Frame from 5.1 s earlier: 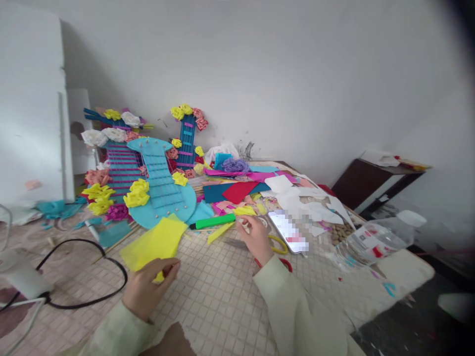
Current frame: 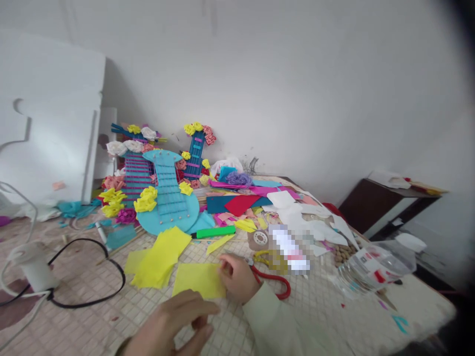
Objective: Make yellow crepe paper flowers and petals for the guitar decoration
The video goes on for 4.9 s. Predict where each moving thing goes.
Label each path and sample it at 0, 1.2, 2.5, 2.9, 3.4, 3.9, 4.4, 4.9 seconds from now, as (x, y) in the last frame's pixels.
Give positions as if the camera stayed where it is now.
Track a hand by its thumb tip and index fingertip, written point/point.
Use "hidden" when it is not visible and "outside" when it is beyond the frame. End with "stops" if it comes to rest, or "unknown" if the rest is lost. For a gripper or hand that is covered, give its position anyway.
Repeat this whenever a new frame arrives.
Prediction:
yellow crepe paper sheet: (199, 280) (192, 245) (200, 258) (198, 264) (201, 263) (201, 266) (202, 266) (197, 289)
right hand: (221, 271)/(217, 261) (220, 231)/(212, 228) (215, 252)/(219, 254) (213, 253)/(218, 244) (216, 251)/(219, 241) (216, 251)/(220, 239) (216, 251)/(221, 239) (210, 264)/(211, 251)

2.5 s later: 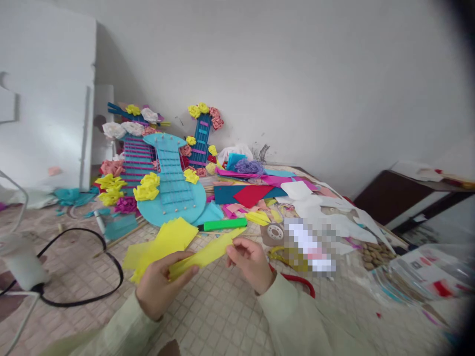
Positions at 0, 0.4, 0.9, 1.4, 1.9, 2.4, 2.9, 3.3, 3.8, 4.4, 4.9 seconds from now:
yellow crepe paper sheet: (208, 254) (206, 261) (209, 260) (210, 263) (211, 264) (206, 291) (203, 312) (203, 298) stops
left hand: (198, 268)/(195, 258) (200, 269)/(201, 271) (203, 266)/(202, 280) (204, 271)/(201, 289) (206, 272)/(204, 288) (211, 281)/(212, 281) (213, 293)/(212, 296) (209, 279)/(208, 283) (209, 280)/(207, 284) (208, 279)/(209, 285) (207, 277)/(206, 283)
right hand: (226, 248)/(230, 250) (223, 250)/(229, 238) (227, 248)/(230, 235) (227, 247)/(231, 234) (228, 247)/(232, 233) (220, 262)/(221, 246) (216, 268)/(216, 254) (215, 262)/(218, 272) (217, 260)/(219, 264) (210, 273)/(212, 280) (208, 279)/(210, 284)

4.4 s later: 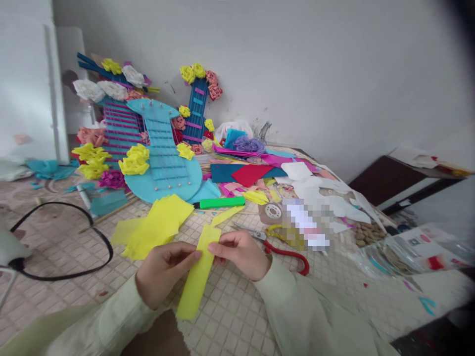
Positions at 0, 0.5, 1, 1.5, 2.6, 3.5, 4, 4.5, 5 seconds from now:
yellow crepe paper sheet: (199, 272) (198, 271) (204, 257) (210, 245) (212, 241) (211, 238) (210, 236) (210, 234) (208, 231)
left hand: (203, 254)/(204, 260) (203, 252)/(201, 258) (208, 262)/(206, 267) (209, 264)/(205, 271) (207, 262)/(204, 268) (206, 260)/(205, 264) (207, 267)/(207, 259) (206, 259)/(207, 256) (204, 256)/(205, 260)
right hand: (205, 249)/(208, 255) (204, 255)/(206, 259) (210, 243)/(212, 251) (216, 231)/(218, 241) (218, 228)/(220, 238) (211, 240)/(211, 250) (205, 248)/(208, 252) (205, 250)/(206, 254) (203, 259)/(205, 259)

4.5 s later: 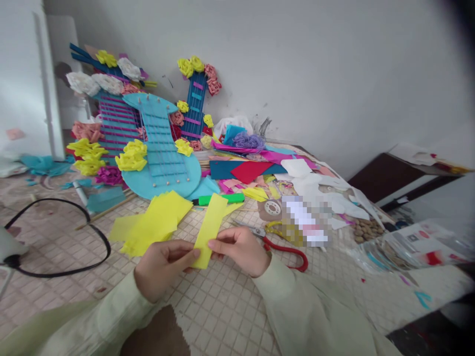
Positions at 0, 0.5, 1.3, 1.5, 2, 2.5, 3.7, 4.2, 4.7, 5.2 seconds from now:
yellow crepe paper sheet: (209, 230) (207, 228) (190, 256) (185, 268) (178, 274) (174, 273) (177, 296) (210, 220) (205, 219) (182, 203)
scissors with red and yellow handles: (267, 237) (267, 237) (267, 237) (267, 237) (267, 237) (267, 237) (267, 237) (267, 237) (267, 237) (257, 234)
left hand: (205, 255)/(206, 252) (202, 253)/(204, 256) (205, 251)/(200, 264) (195, 239)/(194, 249) (183, 225)/(186, 228) (178, 222)/(181, 225) (210, 261)/(205, 281) (187, 239)/(200, 234) (230, 212)/(236, 207) (214, 192)/(228, 188)
right hand: (204, 247)/(205, 250) (202, 255)/(204, 255) (193, 295)/(194, 287) (191, 306)/(189, 295) (186, 317)/(183, 305) (186, 322)/(184, 305) (203, 256)/(203, 248) (243, 206)/(242, 209) (256, 205)/(248, 209) (276, 249)/(273, 226)

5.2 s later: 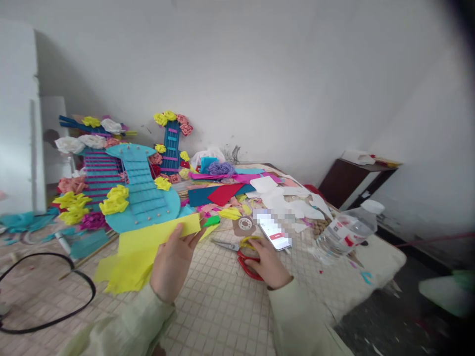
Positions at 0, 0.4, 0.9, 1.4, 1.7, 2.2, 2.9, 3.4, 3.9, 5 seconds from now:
yellow crepe paper sheet: (157, 235) (122, 216) (137, 212) (149, 216) (149, 217) (149, 221) (150, 221) (153, 222) (148, 224) (148, 223)
scissors with red and yellow handles: (243, 252) (244, 226) (210, 247) (205, 255) stops
left hand: (182, 223)/(192, 218) (155, 199)/(169, 193) (163, 199)/(169, 187) (176, 205)/(180, 192) (177, 205)/(180, 193) (178, 207)/(182, 196) stops
right hand: (250, 261)/(246, 241) (237, 226)/(231, 223) (182, 254)/(189, 239) (184, 256)/(187, 245) (185, 253)/(188, 246) (185, 252)/(189, 248) (181, 255)/(191, 251) (184, 251)/(191, 251) stops

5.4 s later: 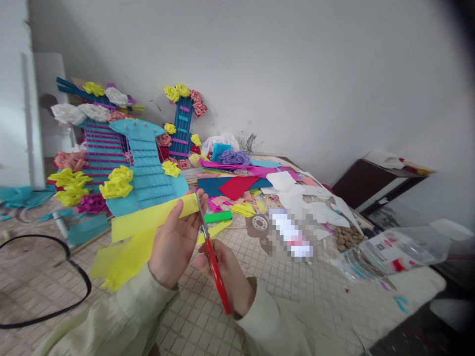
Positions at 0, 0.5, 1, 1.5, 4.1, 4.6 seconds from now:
yellow crepe paper sheet: (154, 217) (153, 217) (153, 217) (153, 217) (192, 184) (202, 208)
scissors with red and yellow handles: (211, 250) (211, 250) (210, 250) (210, 250) hidden (253, 220)
left hand: (183, 199)/(194, 188) (180, 200)/(193, 188) (180, 200)/(192, 188) (179, 201)/(192, 188) (204, 178)/(206, 177) (222, 218)/(225, 225)

